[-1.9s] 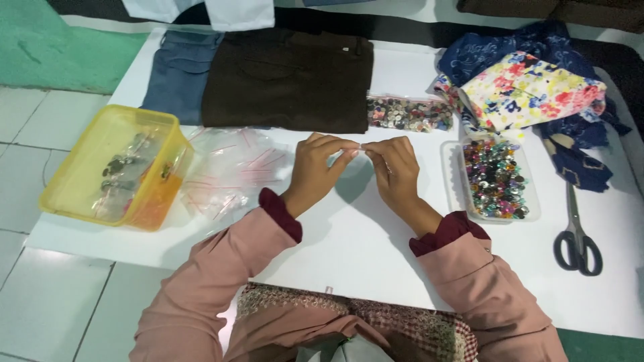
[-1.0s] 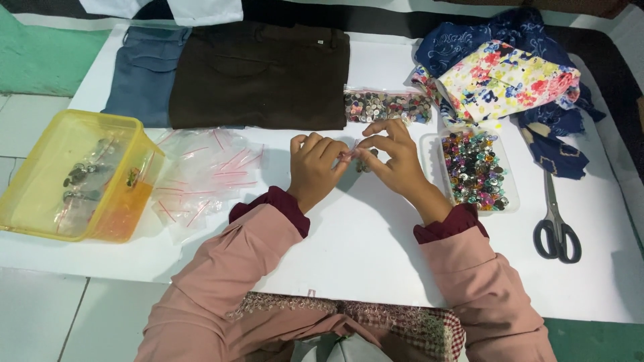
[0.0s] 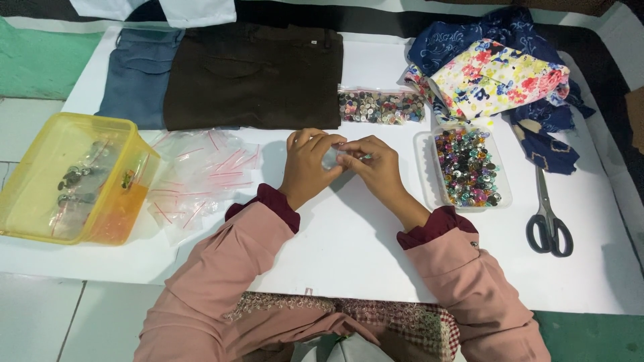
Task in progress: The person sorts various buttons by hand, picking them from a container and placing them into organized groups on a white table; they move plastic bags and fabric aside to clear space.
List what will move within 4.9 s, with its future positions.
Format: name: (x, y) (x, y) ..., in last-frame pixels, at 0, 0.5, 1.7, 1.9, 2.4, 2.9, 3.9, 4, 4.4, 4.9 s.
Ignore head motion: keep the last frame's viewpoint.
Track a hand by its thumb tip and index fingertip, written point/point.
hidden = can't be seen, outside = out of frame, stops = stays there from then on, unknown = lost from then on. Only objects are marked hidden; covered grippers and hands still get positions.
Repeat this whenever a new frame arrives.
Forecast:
left hand: (339, 158)/(343, 141) (342, 153)/(330, 135) (352, 163)/(343, 142) (351, 160)/(337, 139) (349, 155)/(334, 135) (347, 157)/(334, 137) (350, 160)/(337, 137) (350, 159)/(336, 136) (349, 159)/(336, 137) (350, 165)/(346, 143)
right hand: (343, 155)/(342, 146) (360, 153)/(359, 149) (349, 146)/(351, 139) (362, 140)/(358, 132) (351, 173)/(352, 163) (357, 167)/(352, 160) (363, 152)/(359, 140) (362, 162)/(358, 148) (359, 165)/(356, 157) (350, 147)/(348, 146)

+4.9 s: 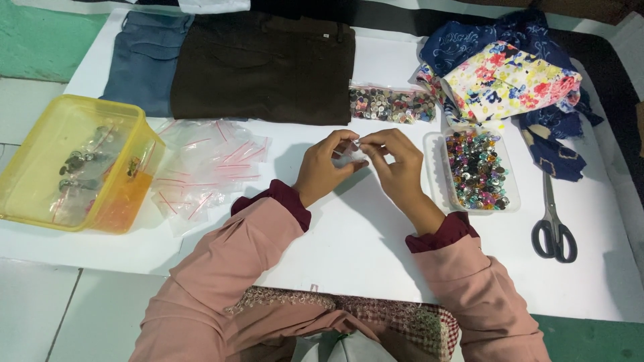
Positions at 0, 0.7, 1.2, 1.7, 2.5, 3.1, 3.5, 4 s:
small clear zip bag: (349, 153) (346, 151) (347, 151) (351, 153) (349, 154) (349, 156) (348, 151) (362, 159)
right hand: (362, 143)/(360, 141) (381, 139)/(375, 130) (373, 151)/(369, 146) (373, 139)/(369, 132) (363, 142)/(354, 143) (361, 145)/(352, 142) (369, 150)/(365, 148) (369, 144)/(372, 129)

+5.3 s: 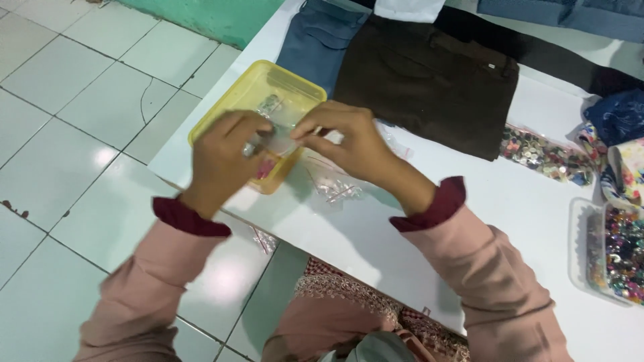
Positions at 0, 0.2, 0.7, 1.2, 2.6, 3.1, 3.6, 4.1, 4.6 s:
small clear zip bag: (270, 140) (244, 134) (234, 143) hidden hidden hidden hidden hidden hidden
left hand: (272, 139)/(268, 126) (224, 121)/(227, 124) (208, 151)/(214, 151) (255, 136)/(263, 130) (632, 251)/(637, 237) (641, 247)/outside outside (637, 259)/(643, 252) (631, 260)/(631, 256)
right hand: (293, 143)/(291, 136) (263, 139)/(258, 134) (248, 166)/(239, 169) (326, 144)/(306, 148) (639, 265)/outside outside outside outside outside

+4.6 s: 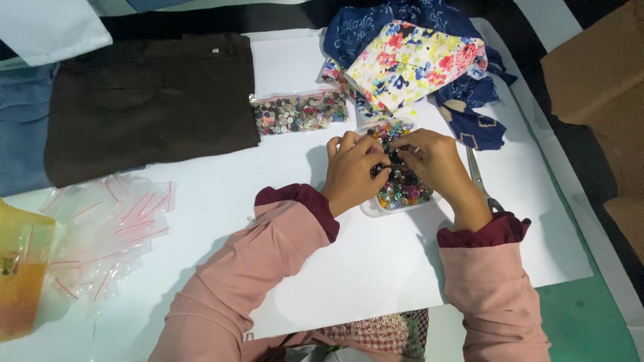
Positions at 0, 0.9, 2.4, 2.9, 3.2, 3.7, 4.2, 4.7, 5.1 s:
round black button: hidden hidden hidden hidden hidden hidden (312, 176) (291, 165) (292, 165)
left hand: (386, 169)/(385, 166) (272, 159)/(274, 164) (320, 180)/(326, 176) (379, 184)/(375, 183) (383, 183)/(377, 179) (384, 176)/(376, 176) (281, 168)/(277, 172) (276, 166)/(270, 172) (274, 165)/(270, 172)
right hand: (401, 152)/(391, 142) (296, 161)/(288, 156) (365, 159)/(357, 149) (393, 184)/(391, 169) (394, 180)/(393, 167) (393, 172)/(395, 160) (307, 182)/(312, 170) (288, 173)/(296, 163) (294, 169)/(295, 162)

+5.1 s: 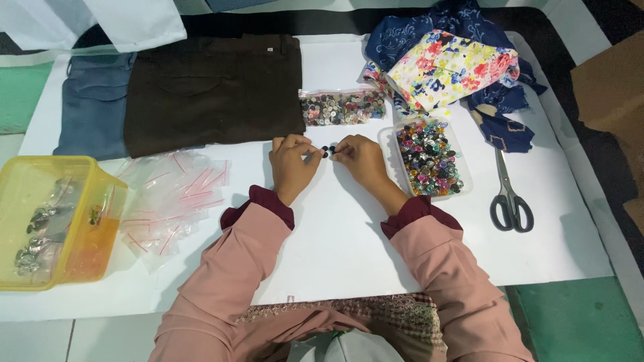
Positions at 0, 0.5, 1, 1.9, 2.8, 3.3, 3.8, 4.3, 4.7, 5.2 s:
round black button: hidden hidden hidden hidden hidden hidden hidden (404, 154) (397, 152) (388, 149)
left hand: (319, 150)/(314, 157) (355, 161)/(352, 161) (414, 159)/(419, 150) (423, 155)/(421, 151) (321, 163)/(323, 158) (324, 166)/(325, 155) (336, 165)/(339, 154) (406, 157)/(404, 154) (403, 159)/(399, 163) (389, 154)/(389, 148)
right hand: (335, 156)/(337, 150) (401, 137)/(399, 128) (431, 152)/(430, 140) (435, 146)/(432, 137) (341, 161)/(339, 156) (343, 163)/(340, 159) (357, 158)/(350, 152) (420, 152)/(415, 145) (418, 161)/(411, 151) (408, 137)/(412, 129)

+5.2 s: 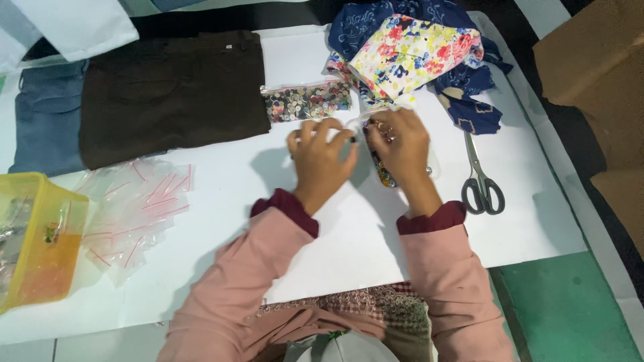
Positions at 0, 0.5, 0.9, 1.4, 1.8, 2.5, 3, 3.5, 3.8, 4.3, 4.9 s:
small clear zip bag: hidden hidden hidden hidden (117, 263) (113, 267) (178, 186) (248, 139) (246, 144) (245, 151) (249, 147)
round black button: (353, 140) (293, 162) stops
round black button: (368, 126) (309, 160) (306, 160) stops
left hand: (352, 145)/(351, 138) (291, 166)/(289, 164) (291, 167)/(287, 159) (160, 226)/(149, 215) (128, 270)/(106, 252) (120, 264)/(101, 257) (178, 186)/(176, 181) (251, 139)/(241, 146) (251, 142)/(239, 146) (266, 152)/(235, 142) (268, 150)/(245, 129)
right hand: (371, 125)/(374, 117) (312, 165)/(313, 159) (310, 164)/(312, 157) (269, 190)/(268, 187) (144, 243)/(133, 242) (120, 247)/(119, 246) (182, 179)/(162, 173) (253, 127)/(247, 118) (248, 138)/(247, 133) (260, 142)/(261, 143) (287, 124)/(285, 123)

